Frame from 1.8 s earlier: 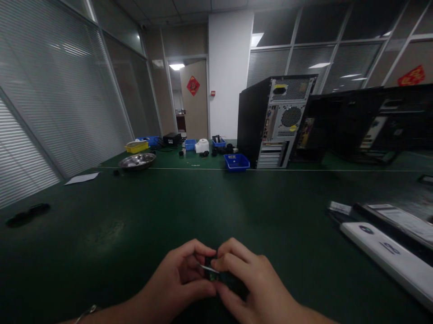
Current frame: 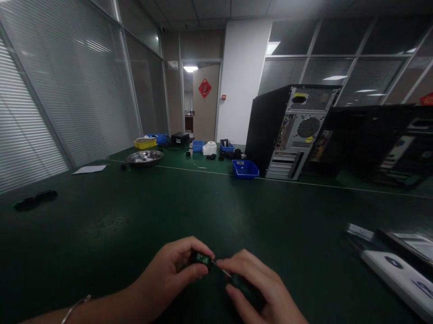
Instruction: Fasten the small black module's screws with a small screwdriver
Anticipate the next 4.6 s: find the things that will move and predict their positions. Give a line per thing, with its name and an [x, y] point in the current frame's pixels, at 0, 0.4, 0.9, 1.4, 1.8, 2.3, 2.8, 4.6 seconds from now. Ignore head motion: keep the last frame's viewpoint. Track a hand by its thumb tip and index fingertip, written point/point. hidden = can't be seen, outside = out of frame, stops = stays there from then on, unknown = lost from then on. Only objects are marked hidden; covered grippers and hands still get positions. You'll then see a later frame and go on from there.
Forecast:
left hand: [209, 269]/[215, 261] [212, 278]/[219, 267] [214, 273]/[217, 265] [206, 267]/[210, 246] [207, 259]/[216, 252] [207, 263]/[219, 255] [207, 268]/[217, 261] unknown
right hand: [232, 290]/[214, 273] [231, 291]/[212, 278] [233, 293]/[216, 280] [232, 298]/[215, 279] [233, 294]/[216, 273] [230, 291]/[213, 270] [230, 291]/[214, 271] [231, 299]/[215, 270]

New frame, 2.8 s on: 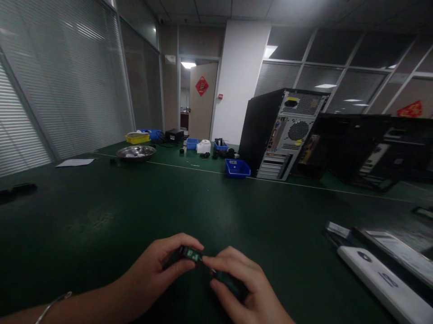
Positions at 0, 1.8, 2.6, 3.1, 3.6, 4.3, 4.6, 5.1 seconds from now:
small black module with green circuit board: [191, 255] hidden [192, 260] [195, 265] [193, 253] [193, 256] [194, 259] [196, 263]
right hand: [216, 284]/[201, 265] [216, 291]/[202, 264] [217, 286]/[202, 266] [216, 292]/[207, 267] [216, 290]/[199, 265] [219, 281]/[205, 257] stops

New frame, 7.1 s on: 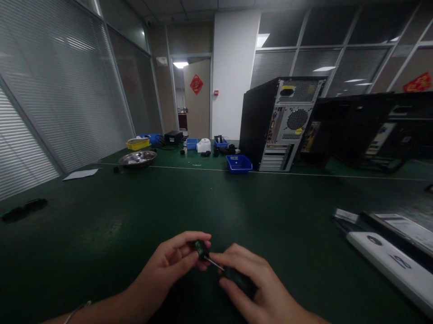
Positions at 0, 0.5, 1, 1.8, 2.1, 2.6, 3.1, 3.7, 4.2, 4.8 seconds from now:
small black module with green circuit board: [201, 249] [202, 246] [203, 261] [204, 261] [204, 259] [202, 264] [198, 260] [210, 285] [211, 291] [214, 272]
small screwdriver with dark green handle: [232, 274] [236, 270] [233, 277] [233, 278] [234, 280] [231, 283] [238, 267] [237, 264] [231, 283] [241, 270]
left hand: [203, 253]/[210, 239] [201, 255]/[209, 237] [202, 263]/[215, 256] [204, 263]/[214, 256] [203, 264]/[214, 259] [204, 271]/[216, 263] [200, 254]/[208, 262] [209, 281]/[213, 279] [207, 316]/[214, 291] [212, 297]/[217, 264]
right hand: [226, 284]/[206, 262] [228, 277]/[211, 253] [226, 283]/[208, 266] [223, 282]/[206, 266] [224, 285]/[205, 267] [224, 290]/[203, 271] [227, 269]/[212, 250] [226, 271]/[214, 262] [225, 306]/[217, 288] [230, 283]/[227, 273]

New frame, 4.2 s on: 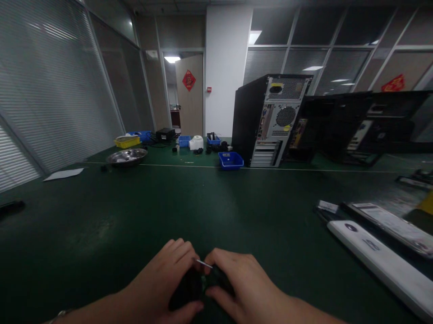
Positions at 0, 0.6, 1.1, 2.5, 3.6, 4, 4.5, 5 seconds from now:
small black module with green circuit board: [200, 283] [203, 265] [202, 268] [161, 210] [185, 252] [185, 255] [186, 253] [184, 241]
small screwdriver with dark green handle: [220, 274] [228, 262] [225, 271] [225, 268] [215, 267] [216, 270] [217, 268] [220, 264]
left hand: [195, 307]/[203, 283] [200, 290]/[207, 257] [209, 297]/[217, 255] [167, 205]/[173, 197] [192, 261]/[199, 247] [194, 268]/[201, 254] [194, 264]/[198, 251] [192, 248]/[187, 235]
right hand: [214, 297]/[205, 281] [218, 275]/[215, 266] [217, 279]/[211, 274] [219, 272]/[209, 265] [212, 272]/[192, 257] [212, 275]/[191, 262] [213, 274]/[191, 261] [215, 272]/[196, 253]

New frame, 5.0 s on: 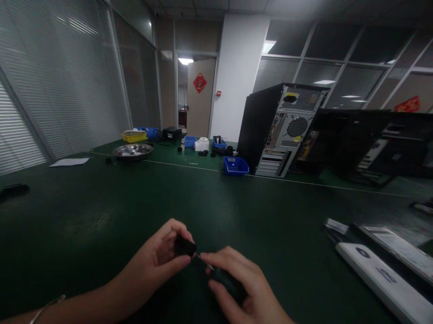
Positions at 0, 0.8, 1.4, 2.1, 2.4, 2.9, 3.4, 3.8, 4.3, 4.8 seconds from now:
small black module with green circuit board: [185, 247] [185, 252] [192, 257] [190, 264] [189, 264] [190, 264] [190, 265] [188, 258] [189, 254] [188, 247]
small screwdriver with dark green handle: [223, 277] [219, 286] [222, 276] [219, 280] [219, 281] [220, 280] [219, 282] [221, 278] [221, 273] [218, 277]
left hand: [193, 255]/[189, 240] [197, 268]/[189, 248] [190, 265]/[205, 250] [192, 272]/[204, 260] [193, 270]/[203, 262] [193, 271]/[204, 263] [194, 273]/[204, 263] [194, 269]/[194, 254] [197, 272]/[193, 249] [193, 261]/[200, 231]
right hand: [216, 284]/[199, 262] [213, 297]/[193, 271] [215, 280]/[195, 259] [211, 283]/[192, 266] [210, 284]/[192, 270] [210, 282]/[193, 268] [209, 284]/[192, 271] [210, 282]/[194, 265] [212, 280]/[197, 263] [211, 282]/[193, 264]

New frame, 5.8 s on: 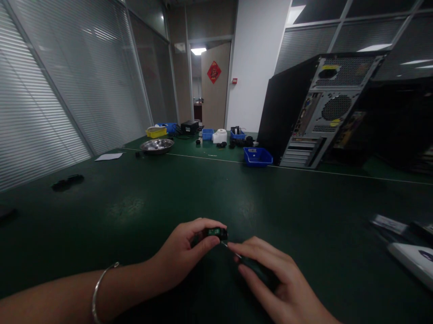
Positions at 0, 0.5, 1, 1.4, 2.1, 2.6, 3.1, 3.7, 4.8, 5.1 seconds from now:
small black module with green circuit board: [216, 234] [218, 242] [218, 246] [219, 246] [219, 268] [234, 283] [234, 285] [239, 267] [228, 243] [212, 225]
small screwdriver with dark green handle: [250, 264] [249, 266] [251, 266] [252, 266] [258, 250] [256, 255] [249, 277] [265, 271] stops
left hand: [219, 239]/[227, 230] [219, 248]/[231, 241] [223, 254]/[232, 246] [224, 254]/[231, 245] [227, 269]/[233, 278] [237, 316]/[232, 274] [228, 296]/[231, 273] [246, 302]/[247, 262] [235, 250]/[239, 235] [216, 223]/[221, 216]
right hand: [242, 267]/[226, 246] [242, 267]/[222, 250] [243, 268]/[224, 253] [242, 268]/[225, 253] [248, 251]/[234, 235] [247, 260]/[236, 250] [244, 309]/[236, 274] [245, 287]/[255, 265] [249, 274]/[257, 274] [251, 275]/[256, 272]

